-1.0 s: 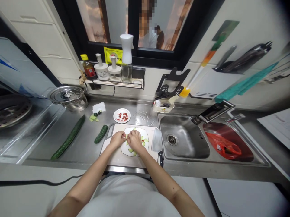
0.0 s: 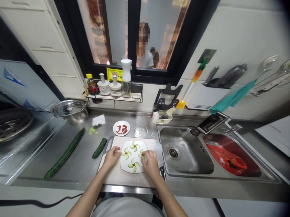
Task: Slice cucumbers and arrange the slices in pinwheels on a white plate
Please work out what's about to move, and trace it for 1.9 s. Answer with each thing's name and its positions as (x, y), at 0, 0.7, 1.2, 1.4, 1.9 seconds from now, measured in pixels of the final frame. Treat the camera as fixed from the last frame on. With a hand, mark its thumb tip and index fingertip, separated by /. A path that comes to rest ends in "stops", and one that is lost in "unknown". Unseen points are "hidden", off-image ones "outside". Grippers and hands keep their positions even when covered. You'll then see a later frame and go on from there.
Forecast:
left hand: (120, 152)/(120, 149) (122, 162)/(123, 156) (123, 164)/(123, 156) (123, 163)/(123, 155) (123, 162)/(121, 152)

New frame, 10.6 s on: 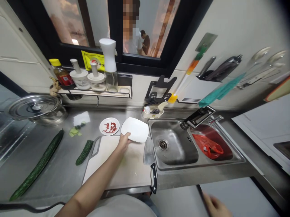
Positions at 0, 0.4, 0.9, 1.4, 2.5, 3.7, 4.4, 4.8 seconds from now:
left hand: (131, 133)/(128, 126) (128, 132)/(125, 126) (124, 130)/(122, 131) (122, 132)/(121, 133) (124, 134)/(123, 134) (123, 135)/(122, 134) (103, 143)/(102, 141) (90, 146)/(85, 142)
right hand: (198, 185)/(200, 190) (141, 134)/(140, 137) (141, 132)/(141, 133) (140, 130)/(141, 130) unknown

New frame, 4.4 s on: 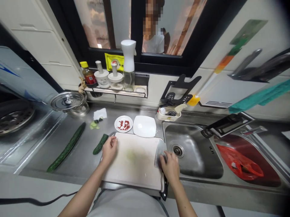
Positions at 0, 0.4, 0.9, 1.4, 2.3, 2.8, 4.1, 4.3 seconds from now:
short cut cucumber: (100, 144) (100, 142) (106, 143) (121, 156) (123, 157) stops
black-handled kitchen knife: (161, 164) (162, 163) (162, 163) (163, 165) (138, 157) (134, 156) stops
left hand: (116, 140)/(116, 138) (105, 140)/(101, 135) (110, 142)/(109, 137) (124, 157)/(126, 149) (127, 157)/(130, 152) stops
right hand: (162, 155)/(163, 153) (161, 165)/(166, 163) (161, 165)/(166, 164) (162, 166)/(167, 168) (142, 163)/(141, 162) (138, 165)/(137, 163) (140, 169)/(138, 166) (139, 166)/(136, 164)

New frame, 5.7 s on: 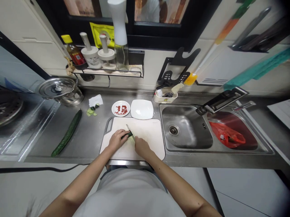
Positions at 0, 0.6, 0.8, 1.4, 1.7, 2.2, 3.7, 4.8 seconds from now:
black-handled kitchen knife: (133, 136) (132, 135) (133, 135) (132, 134) (131, 133) (134, 138) (132, 134) (137, 141)
right hand: (138, 142)/(135, 141) (138, 142)/(135, 141) (138, 142)/(135, 141) (136, 141)/(134, 139) (136, 140)/(134, 138) (139, 145)/(136, 143) (137, 141)/(134, 139) (142, 147)/(140, 145)

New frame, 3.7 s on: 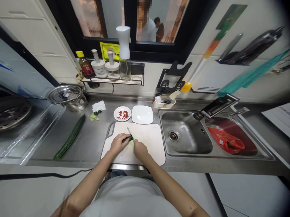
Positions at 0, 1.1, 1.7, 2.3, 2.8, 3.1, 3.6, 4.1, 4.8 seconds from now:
black-handled kitchen knife: (132, 138) (137, 145) (144, 142) (145, 144) (146, 140) (147, 139) (148, 138) (139, 137) (134, 138)
round cucumber slice: hidden hidden (137, 137) (135, 137) (118, 126) stops
left hand: (128, 139)/(131, 136) (128, 139)/(130, 135) (127, 133)/(127, 129) (134, 136)/(134, 136) (118, 125)/(117, 125) (116, 125)/(117, 122) (117, 125)/(117, 124) (128, 138)/(129, 136) (129, 139)/(131, 136)
right hand: (137, 145)/(135, 144) (143, 150)/(140, 149) (149, 145)/(145, 139) (150, 145)/(145, 140) (153, 144)/(149, 139) (153, 143)/(149, 139) (152, 142)/(150, 140) (142, 142)/(141, 143) (140, 145)/(139, 145)

